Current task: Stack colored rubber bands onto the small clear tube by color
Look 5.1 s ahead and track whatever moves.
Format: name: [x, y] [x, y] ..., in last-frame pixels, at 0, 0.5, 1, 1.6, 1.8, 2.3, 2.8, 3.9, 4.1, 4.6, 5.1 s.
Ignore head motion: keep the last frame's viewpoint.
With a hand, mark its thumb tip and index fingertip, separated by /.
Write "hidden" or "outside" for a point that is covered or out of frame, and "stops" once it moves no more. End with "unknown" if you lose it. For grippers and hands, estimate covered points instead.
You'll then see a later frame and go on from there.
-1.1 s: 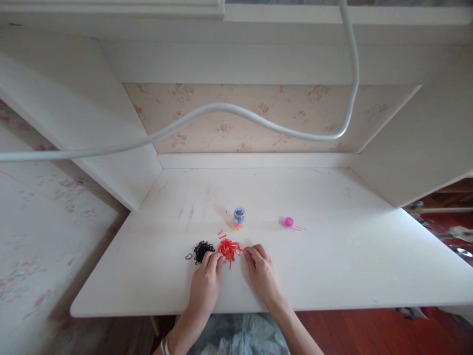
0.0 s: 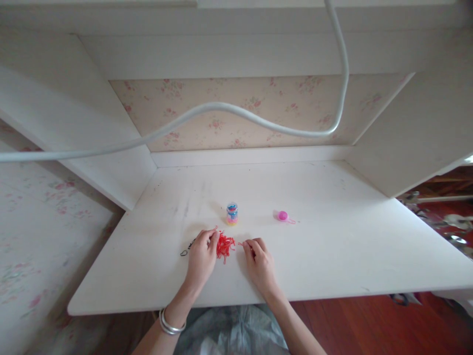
red rubber band: [240, 244] [240, 243] [241, 238] [231, 202] [228, 206] [226, 208] hidden hidden hidden hidden hidden
red rubber band: [217, 231] [229, 205] hidden hidden hidden hidden hidden hidden hidden hidden hidden
red rubber band: hidden hidden hidden hidden hidden hidden hidden [238, 242] [239, 242] [243, 238] [232, 204]
left hand: [217, 233]/[219, 234] [227, 205]/[228, 206] [220, 240]/[223, 236] [215, 260]/[218, 258] [216, 259]/[219, 257] [216, 258]/[218, 258] [213, 257]/[216, 257] [222, 210]/[224, 212] [226, 205]/[229, 206] [218, 242]/[222, 240] [211, 259]/[213, 257]
right hand: [247, 244]/[242, 246] [247, 243]/[242, 245] [248, 237]/[243, 241] [236, 203]/[234, 205] [233, 205]/[231, 207] [228, 212]/[227, 209] [233, 210]/[232, 209] [243, 248]/[237, 249] [244, 247]/[239, 248] [249, 236]/[245, 241] [236, 203]/[234, 206]

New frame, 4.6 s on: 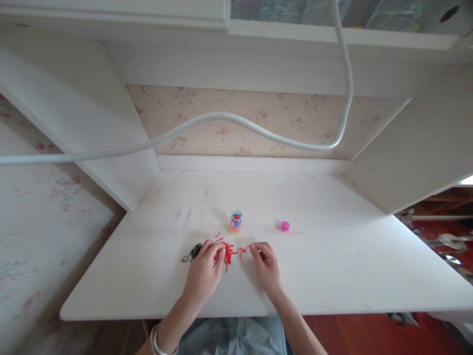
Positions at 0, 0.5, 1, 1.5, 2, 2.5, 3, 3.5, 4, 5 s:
red rubber band: [247, 247] [238, 212] hidden hidden hidden hidden hidden hidden hidden hidden
red rubber band: hidden [240, 250] [240, 250] [243, 249] [247, 247] [248, 248] [247, 245] [246, 222] [235, 213] hidden
left hand: [222, 250]/[226, 248] [213, 266]/[215, 264] [213, 270]/[216, 268] [217, 257]/[219, 257] [224, 242]/[226, 241] [236, 212]/[238, 214] [219, 261]/[222, 257] [211, 268]/[213, 266] [208, 269]/[211, 267] [237, 213]/[238, 214]
right hand: [253, 245]/[249, 250] [243, 211]/[240, 214] [248, 235]/[245, 235] [248, 252]/[243, 252] [254, 250]/[247, 249] [254, 251]/[247, 250] [253, 248]/[248, 247] [253, 226]/[249, 226] [243, 214]/[239, 213] [245, 254]/[240, 254]

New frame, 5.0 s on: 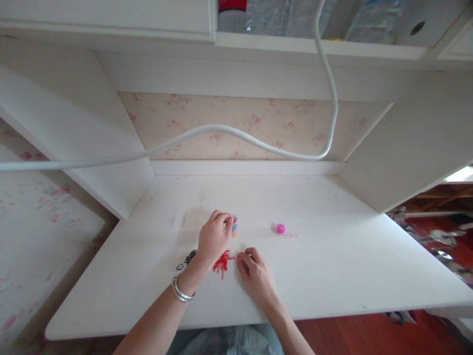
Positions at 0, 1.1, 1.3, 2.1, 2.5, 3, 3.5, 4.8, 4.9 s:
red rubber band: [233, 257] [231, 215] [231, 219] hidden hidden hidden hidden hidden hidden
red rubber band: hidden hidden hidden [221, 246] [230, 220] hidden hidden hidden hidden
red rubber band: hidden hidden hidden [229, 256] [234, 255] [237, 249] [234, 218] hidden hidden
left hand: [232, 218]/[234, 219] [215, 278]/[217, 277] [216, 279]/[219, 278] [216, 250]/[220, 249] [227, 221]/[228, 220] [221, 239]/[225, 235] [207, 274]/[209, 272] [213, 253]/[215, 250] [215, 245]/[217, 243]
right hand: [242, 260]/[237, 260] [236, 219]/[232, 217] [235, 220]/[231, 218] [235, 259]/[231, 260] [240, 257]/[236, 260] [243, 252]/[239, 255] [242, 220]/[238, 223] [236, 254]/[230, 256] [238, 254]/[232, 254]

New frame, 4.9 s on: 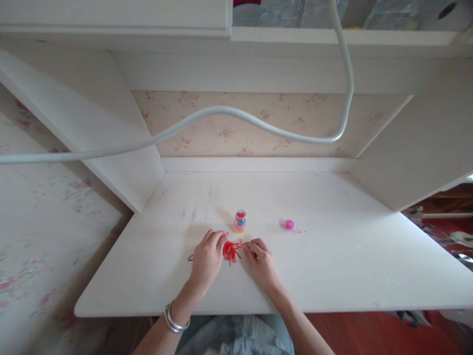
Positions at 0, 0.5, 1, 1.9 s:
red rubber band: [228, 234] [243, 214] hidden hidden
red rubber band: [241, 243] [246, 243] [251, 237] hidden
left hand: [225, 238]/[227, 236] [239, 210]/[240, 212] [230, 239]/[233, 243] [226, 266]/[228, 267]
right hand: [247, 247]/[241, 248] [251, 244]/[247, 245] [257, 238]/[252, 240] [252, 216]/[248, 216]

